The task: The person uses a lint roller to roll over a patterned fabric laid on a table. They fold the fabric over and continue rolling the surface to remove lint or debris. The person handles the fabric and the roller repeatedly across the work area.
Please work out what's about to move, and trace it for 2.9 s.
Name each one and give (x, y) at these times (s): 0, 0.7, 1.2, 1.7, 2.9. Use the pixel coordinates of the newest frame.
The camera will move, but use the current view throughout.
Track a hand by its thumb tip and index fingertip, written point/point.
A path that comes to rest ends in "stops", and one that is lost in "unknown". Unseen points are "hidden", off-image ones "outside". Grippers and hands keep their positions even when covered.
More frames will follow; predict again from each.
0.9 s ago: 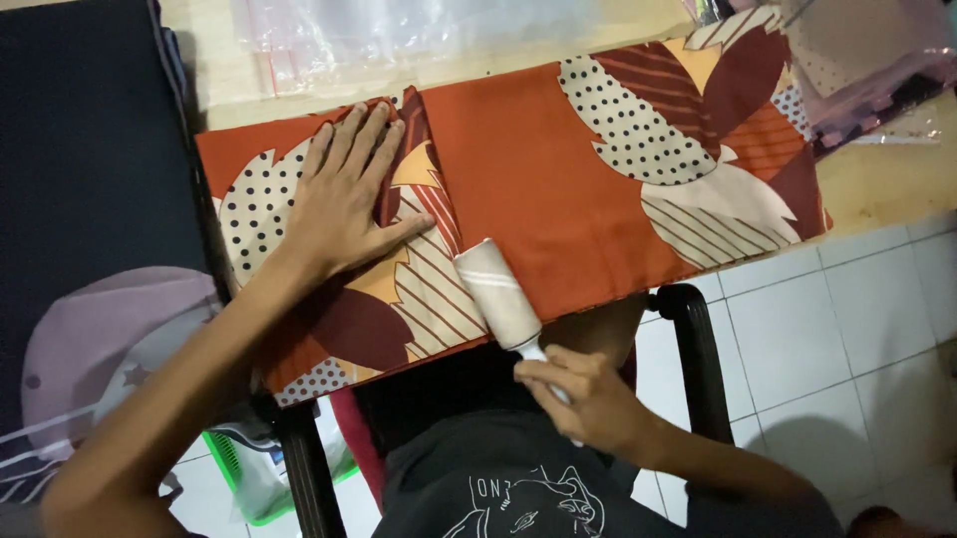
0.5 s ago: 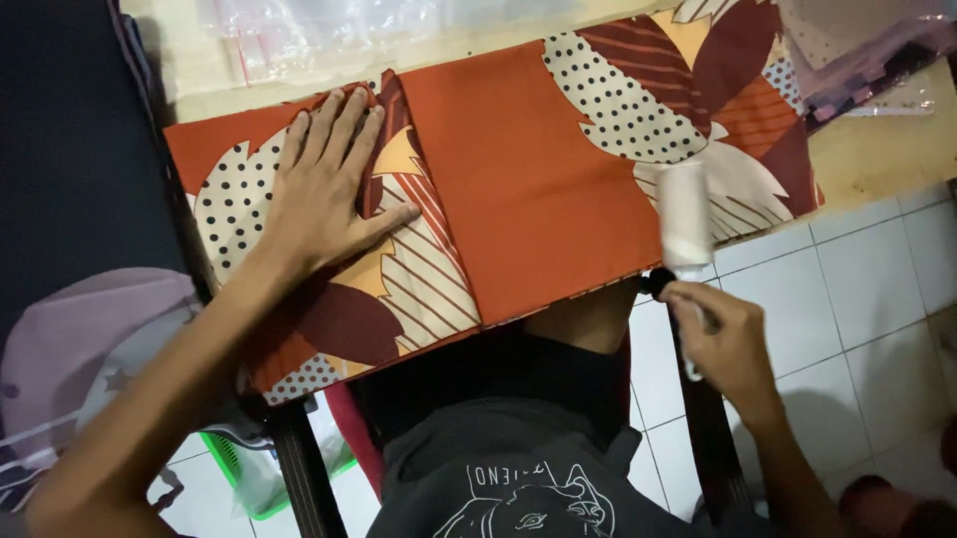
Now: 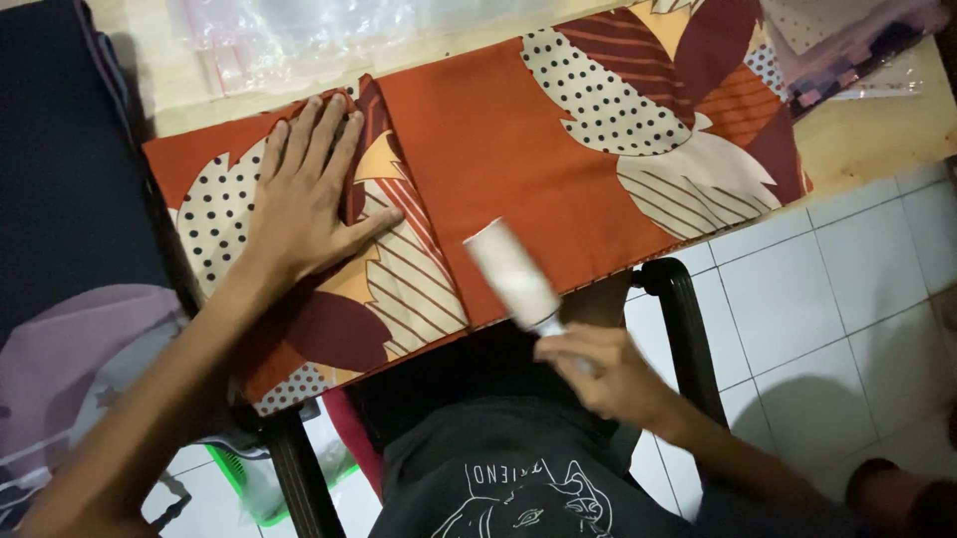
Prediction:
white lint roller: (525, 293) (668, 227) (568, 178) (676, 133) (464, 161)
right hand: (551, 360)/(537, 350) (662, 306)/(645, 295) (580, 246)/(569, 233) (660, 213)/(648, 201) (501, 232)/(488, 219)

